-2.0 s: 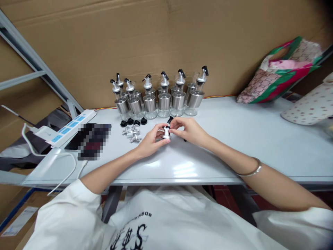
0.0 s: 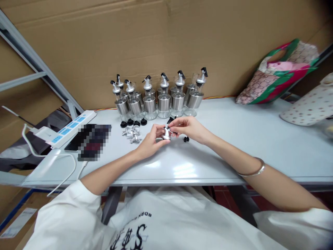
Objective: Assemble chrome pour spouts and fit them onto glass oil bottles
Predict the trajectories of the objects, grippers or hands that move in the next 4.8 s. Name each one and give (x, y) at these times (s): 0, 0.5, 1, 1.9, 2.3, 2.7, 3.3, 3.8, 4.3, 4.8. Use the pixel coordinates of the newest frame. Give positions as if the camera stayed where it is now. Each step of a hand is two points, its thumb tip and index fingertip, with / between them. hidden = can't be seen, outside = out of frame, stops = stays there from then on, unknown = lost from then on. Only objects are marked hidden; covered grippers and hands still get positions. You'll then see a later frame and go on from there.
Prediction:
chrome pour spout: (166, 134) (168, 136) (167, 135) (160, 135) (159, 135) (160, 135) (169, 140) (167, 139) stops
black spout lever: (168, 128) (169, 124) (167, 127) (167, 135) (168, 154) (167, 149) (166, 130) stops
left hand: (170, 141)/(165, 130) (171, 143)/(168, 125) (170, 142)/(169, 124) (163, 139)/(165, 129) (164, 135)/(165, 129) (163, 132)/(163, 130) (168, 135)/(162, 128) (167, 133)/(162, 130) (166, 133)/(164, 130) (166, 132)/(162, 122)
right hand: (169, 131)/(169, 129) (169, 126)/(172, 124) (170, 128)/(170, 125) (168, 138)/(168, 133) (170, 138)/(168, 137) (173, 147)/(170, 150) (169, 131)/(173, 133) stops

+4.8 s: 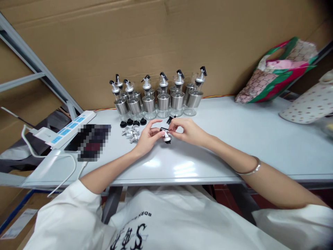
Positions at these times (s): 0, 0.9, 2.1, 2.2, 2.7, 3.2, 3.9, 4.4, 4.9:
chrome pour spout: (167, 137) (171, 132) (174, 133) (174, 132) (175, 132) (175, 132) (174, 135) stops
left hand: (166, 132)/(162, 122) (168, 135)/(161, 132) (167, 135)/(164, 134) (166, 134)/(163, 134) (168, 136)/(166, 136) (168, 138)/(167, 136) (169, 134)/(166, 136) (169, 134)/(164, 137) (170, 136)/(165, 139)
right hand: (170, 132)/(172, 134) (169, 137)/(168, 130) (170, 135)/(170, 136) (169, 135)/(170, 137) (171, 135)/(175, 139) (170, 137)/(172, 139) (168, 140)/(166, 124) stops

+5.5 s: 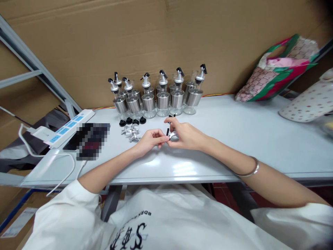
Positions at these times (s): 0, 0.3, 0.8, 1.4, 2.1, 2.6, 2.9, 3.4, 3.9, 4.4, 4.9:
chrome pour spout: (173, 136) (174, 136) (173, 137) (174, 140) (175, 141) (176, 140) (177, 141) (180, 129) (183, 133) stops
black spout lever: (168, 132) (168, 131) (169, 133) (169, 138) (171, 139) (172, 139) (174, 142) (177, 129) (180, 133) (178, 131) (182, 131)
left hand: (170, 138)/(164, 141) (170, 137)/(164, 141) (171, 139)/(164, 142) (172, 142)/(165, 145) (172, 143)/(165, 146) (172, 138)/(167, 145) (172, 138)/(168, 145) (163, 129)/(162, 133) (169, 137)/(168, 142) (169, 138)/(168, 144) (156, 123)/(158, 119)
right hand: (168, 140)/(164, 123) (168, 139)/(165, 122) (168, 141)/(165, 127) (169, 143)/(170, 138) (170, 144)/(171, 140) (169, 142)/(174, 143) (171, 143)/(176, 145) (175, 132)/(170, 127) (175, 134)/(178, 135) (174, 133)/(181, 128) (180, 134)/(182, 130)

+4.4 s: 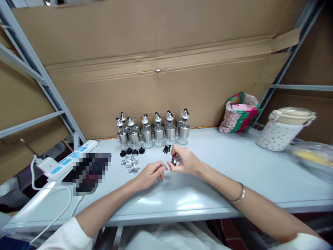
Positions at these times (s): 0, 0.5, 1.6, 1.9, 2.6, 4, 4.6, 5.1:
chrome pour spout: (176, 161) (178, 161) (180, 162) (176, 157) (180, 152) (172, 139) (163, 150) (156, 148)
black spout lever: (173, 160) (176, 161) (175, 161) (173, 156) hidden hidden (174, 142) (161, 145)
glass oil bottle with steel sleeve: hidden hidden (136, 118) (141, 127) (161, 165) (165, 164) (159, 173) (154, 172)
left hand: (166, 167)/(165, 174) (155, 153)/(155, 149) (139, 102)/(136, 102) unknown
right hand: (170, 163)/(175, 158) (175, 163)/(175, 160) (170, 164)/(180, 162) (169, 158)/(171, 157) (172, 151)/(179, 157) (173, 155)/(177, 133) (169, 160)/(160, 150) (172, 155)/(167, 158)

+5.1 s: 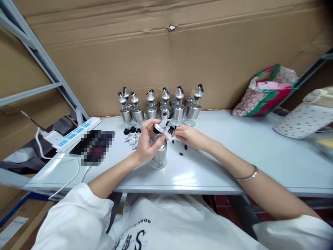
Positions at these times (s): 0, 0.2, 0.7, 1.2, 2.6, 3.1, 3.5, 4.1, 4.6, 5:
black spout lever: (168, 123) (162, 117) (161, 117) (161, 116) (165, 117) stops
small black spout cap: (181, 154) (181, 154) (181, 154) (181, 154) (178, 147) (182, 145) stops
right hand: (177, 135)/(171, 138) (173, 142)/(169, 145) (178, 140)/(178, 144) (181, 143)/(181, 146) (183, 150)/(179, 149) (186, 144)/(182, 147) (187, 147)/(181, 150) (187, 148)/(181, 151) (185, 148)/(178, 147) (187, 150)/(180, 150)

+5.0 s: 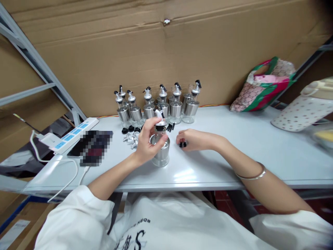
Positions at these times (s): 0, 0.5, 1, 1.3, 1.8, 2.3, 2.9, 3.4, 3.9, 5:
small black spout cap: (181, 144) (181, 145) (180, 145) (180, 145) (182, 137) stops
small black spout cap: (185, 144) (183, 144) (182, 144) (182, 143) (185, 135) stops
left hand: (166, 138)/(161, 120) (165, 138)/(160, 120) (165, 138)/(160, 120) (166, 137)/(160, 120) (165, 138)/(160, 120) (166, 138)/(160, 120) (169, 139)/(162, 122) (169, 139)/(166, 123) (169, 138)/(166, 123) (166, 134)/(167, 132)
right hand: (186, 147)/(179, 148) (187, 145)/(181, 146) (184, 148)/(177, 148) (183, 146)/(178, 148) (184, 138)/(180, 139) (183, 139)/(178, 133) (171, 143)/(166, 120) (171, 140)/(167, 121) (170, 140)/(164, 119) (170, 138)/(165, 129)

